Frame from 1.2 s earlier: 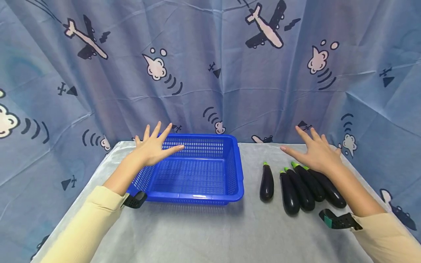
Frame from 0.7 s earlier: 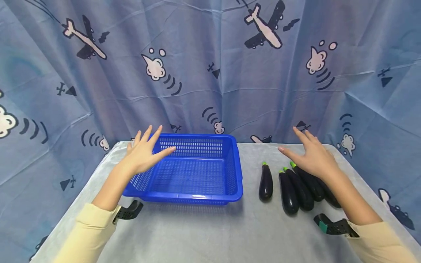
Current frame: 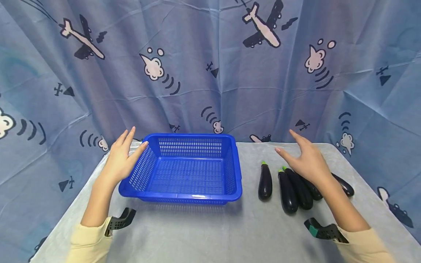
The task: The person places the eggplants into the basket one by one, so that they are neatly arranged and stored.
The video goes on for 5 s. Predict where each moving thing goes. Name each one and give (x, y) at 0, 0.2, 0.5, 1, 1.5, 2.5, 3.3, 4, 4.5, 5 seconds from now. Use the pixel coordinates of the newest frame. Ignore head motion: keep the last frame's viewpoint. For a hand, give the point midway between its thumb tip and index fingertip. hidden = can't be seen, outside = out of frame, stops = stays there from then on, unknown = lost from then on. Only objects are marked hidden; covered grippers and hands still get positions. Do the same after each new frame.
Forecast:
dark purple eggplant: (265, 182) (265, 182) (265, 182) (265, 182) (265, 182) (265, 182) (264, 184) (265, 180) (265, 175) (267, 172)
left hand: (148, 135) (142, 138) (135, 143) (130, 148) (129, 152) (138, 161) (139, 164) stops
right hand: (290, 140) (290, 141) (287, 142) (279, 150) (275, 155) (270, 166) (268, 170) (270, 166) (272, 161) (273, 158)

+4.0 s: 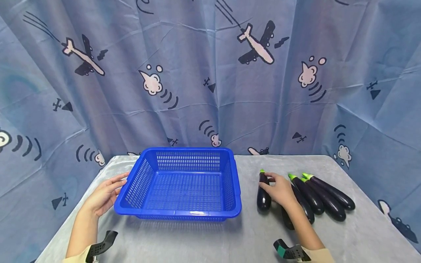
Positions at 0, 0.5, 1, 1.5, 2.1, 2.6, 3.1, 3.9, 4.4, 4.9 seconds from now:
dark purple eggplant: (264, 192) (264, 186) (265, 183) (264, 181) (262, 177) (259, 173) (253, 169) (237, 161) (228, 158) (220, 156)
right hand: (269, 178) (270, 172) (271, 170) (271, 168) (268, 164) (266, 160) (259, 156) (243, 148) (235, 145) (227, 144)

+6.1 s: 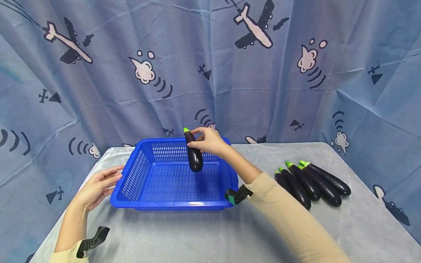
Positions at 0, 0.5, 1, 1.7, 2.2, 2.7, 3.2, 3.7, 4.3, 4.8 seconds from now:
dark purple eggplant: (193, 150) (183, 154) (174, 156) (166, 162) (164, 171) (163, 176) (158, 182) (148, 184) stops
right hand: (197, 138) (186, 144) (177, 145) (170, 151) (169, 160) (167, 166) (162, 170) (161, 173) (162, 172) (163, 168)

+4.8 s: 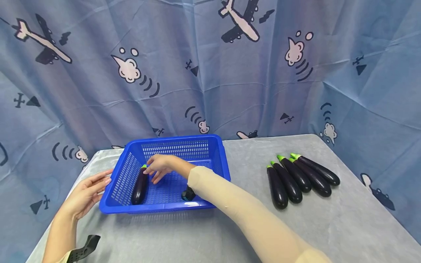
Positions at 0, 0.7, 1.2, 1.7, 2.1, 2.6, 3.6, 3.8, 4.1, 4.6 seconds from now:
right hand: (153, 168) (157, 163) (157, 162) (155, 166) (154, 169) (154, 171) (185, 166) (194, 164) (210, 161) (234, 158)

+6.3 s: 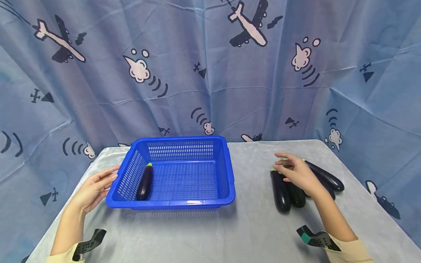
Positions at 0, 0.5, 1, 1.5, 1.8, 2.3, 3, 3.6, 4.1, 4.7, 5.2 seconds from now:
dark purple eggplant: (280, 191) (280, 191) (279, 191) (273, 191) (271, 190) (271, 190) (266, 186) (265, 183) (262, 180) stops
right hand: (281, 160) (284, 165) (280, 172) (276, 178) (273, 179) (272, 178) (267, 176) (267, 173) (266, 170) (265, 167) (266, 166)

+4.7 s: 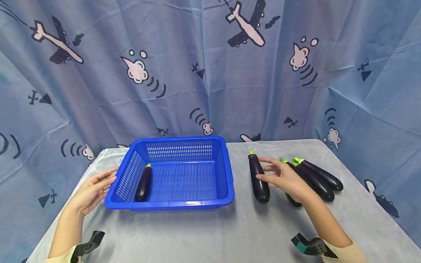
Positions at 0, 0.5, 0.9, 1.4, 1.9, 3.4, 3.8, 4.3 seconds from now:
dark purple eggplant: (259, 178) (258, 178) (258, 178) (253, 175) (241, 167) (206, 152) (199, 150) (190, 151)
right hand: (264, 167) (264, 166) (265, 166) (259, 162) (247, 156) (212, 142) (204, 140) (196, 142)

